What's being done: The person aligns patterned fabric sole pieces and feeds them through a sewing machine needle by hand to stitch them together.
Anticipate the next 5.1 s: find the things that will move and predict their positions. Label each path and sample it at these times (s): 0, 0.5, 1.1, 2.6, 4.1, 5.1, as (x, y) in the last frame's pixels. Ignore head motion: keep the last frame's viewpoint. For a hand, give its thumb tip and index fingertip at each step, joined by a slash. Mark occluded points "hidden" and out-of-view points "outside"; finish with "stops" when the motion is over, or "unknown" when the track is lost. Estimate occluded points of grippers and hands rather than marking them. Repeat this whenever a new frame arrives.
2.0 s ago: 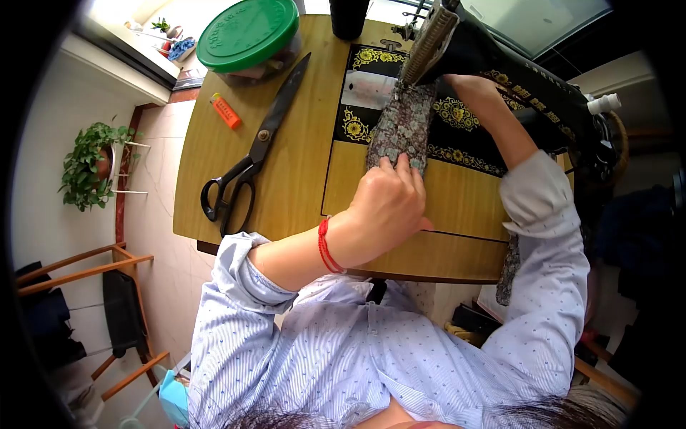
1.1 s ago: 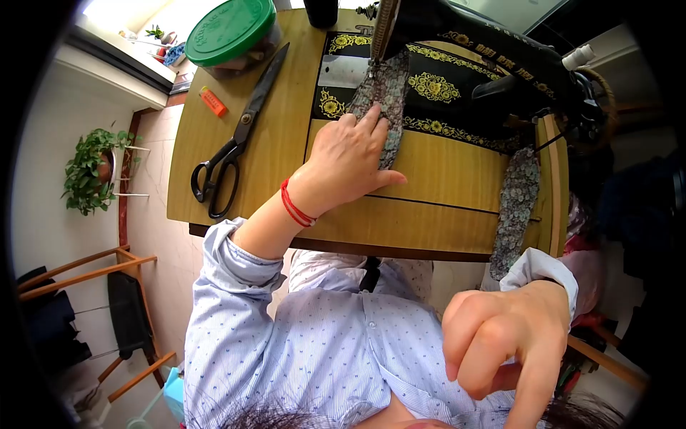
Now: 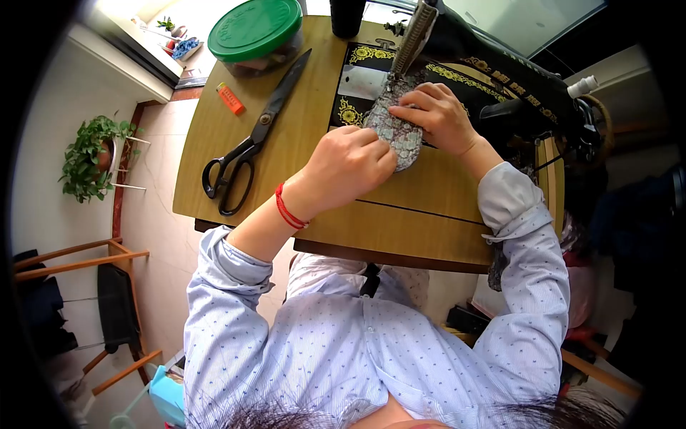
floral patterned fabric insole: (394, 120) (393, 124) (390, 98) (394, 71) (392, 128) (402, 123)
left hand: (375, 165)/(381, 156) (371, 172)/(378, 162) (371, 111)/(368, 102) (383, 100)/(381, 74) (350, 143)/(372, 130) (388, 165)/(389, 121)
right hand: (413, 120)/(392, 108) (409, 121)/(395, 109) (399, 113)/(401, 105) (399, 82)/(396, 94) (423, 140)/(398, 124) (624, 115)/(628, 107)

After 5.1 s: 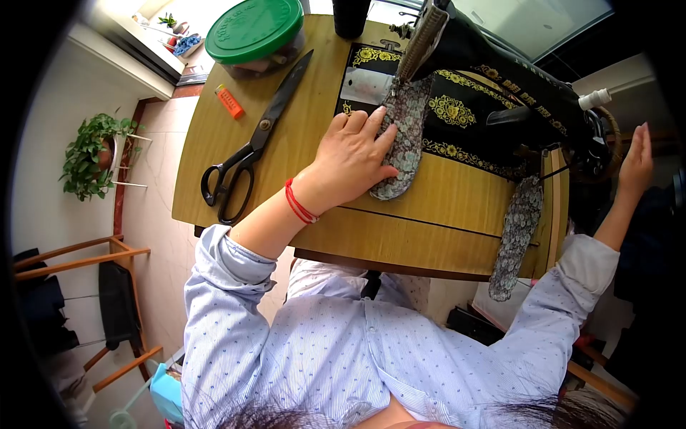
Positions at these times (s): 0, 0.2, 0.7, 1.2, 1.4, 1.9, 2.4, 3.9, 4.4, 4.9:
right hand: (633, 128)/(637, 119) (618, 130)/(605, 126) (620, 169)/(615, 155) (601, 198)/(602, 184) (630, 150)/(617, 139) (603, 197)/(609, 188) (621, 144)/(616, 129) (597, 215)/(604, 210) (455, 170)/(446, 136) (422, 174)/(415, 132)

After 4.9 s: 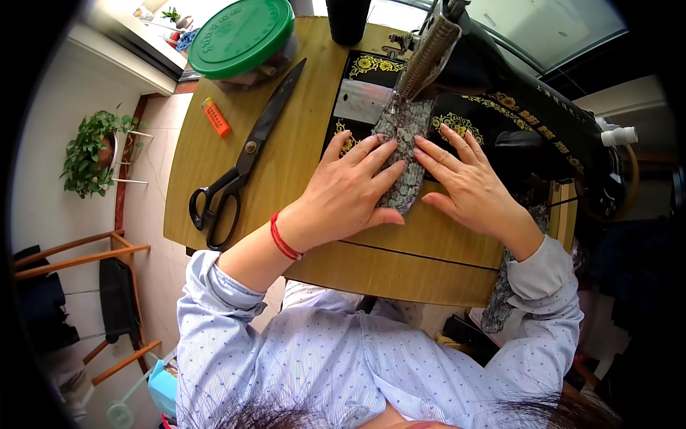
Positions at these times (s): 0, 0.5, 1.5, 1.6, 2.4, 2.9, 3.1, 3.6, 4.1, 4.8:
floral patterned fabric insole: (404, 139) (404, 134) (403, 124) (404, 121) (403, 117) (402, 114) (401, 113) (401, 111) stops
right hand: (422, 199)/(419, 152) (423, 195)/(420, 147) (423, 185)/(421, 137) (423, 183)/(421, 135) unknown

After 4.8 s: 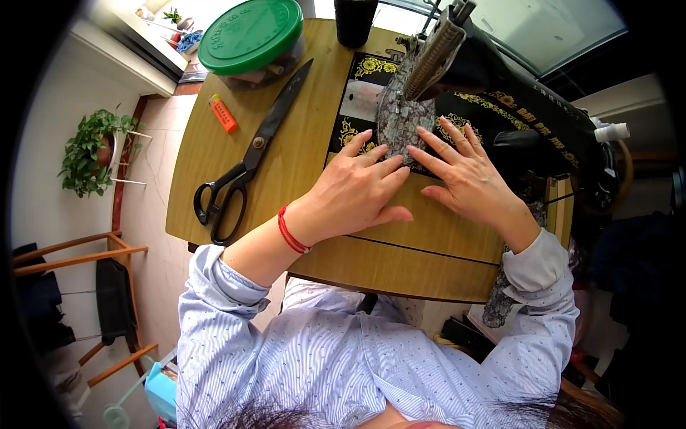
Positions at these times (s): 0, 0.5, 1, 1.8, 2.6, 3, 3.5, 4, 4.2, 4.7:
floral patterned fabric insole: (404, 107) (405, 105) (402, 103) (400, 97) (398, 92) (397, 89) (399, 86) (400, 84) (401, 83) hidden

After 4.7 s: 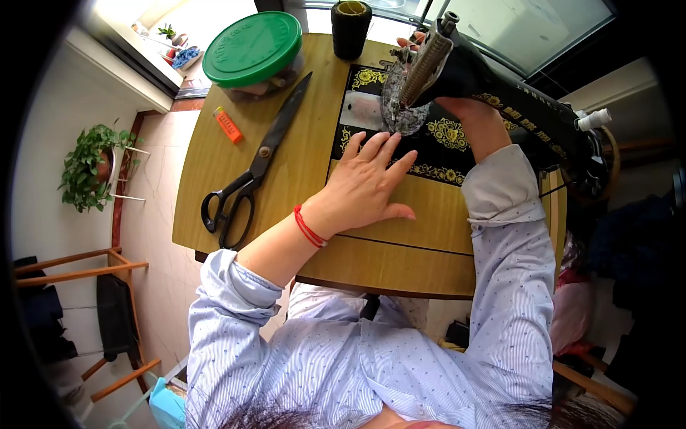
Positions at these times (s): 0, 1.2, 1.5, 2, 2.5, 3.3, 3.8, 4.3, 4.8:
floral patterned fabric insole: hidden (438, 130) (400, 166) (387, 155) (385, 153) (387, 163) stops
right hand: (429, 49)/(407, 37) (454, 115)/(438, 91) (427, 178)/(417, 149) (432, 60)/(419, 57) (437, 34)/(416, 33) (561, 144)/(560, 130) (615, 155)/(609, 148) (619, 143)/(607, 132) (614, 179)/(610, 169)

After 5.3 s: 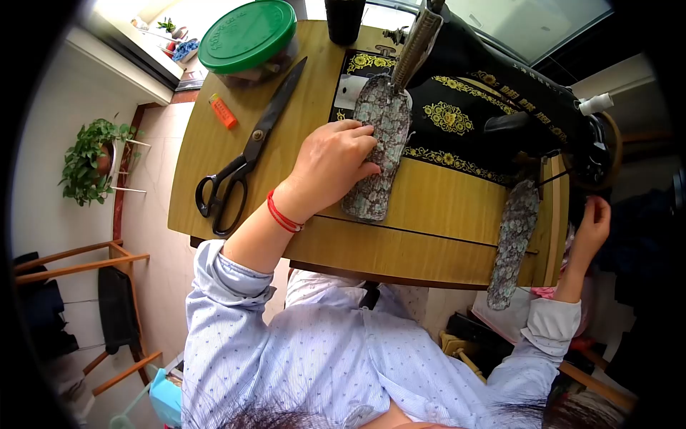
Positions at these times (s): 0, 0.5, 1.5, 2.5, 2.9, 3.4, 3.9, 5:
floral patterned fabric insole: (383, 144) (383, 142) (382, 135) (383, 124) (382, 121) (384, 118) (384, 114) (384, 103)
left hand: (370, 169)/(370, 144) (373, 171)/(373, 140) (377, 174)/(374, 131) (374, 174)/(374, 127) (373, 167)/(373, 125) (382, 178)/(377, 132) (380, 174)/(378, 130) (382, 170)/(379, 130)
right hand: (584, 197)/(585, 192) (442, 184)/(435, 148) unknown

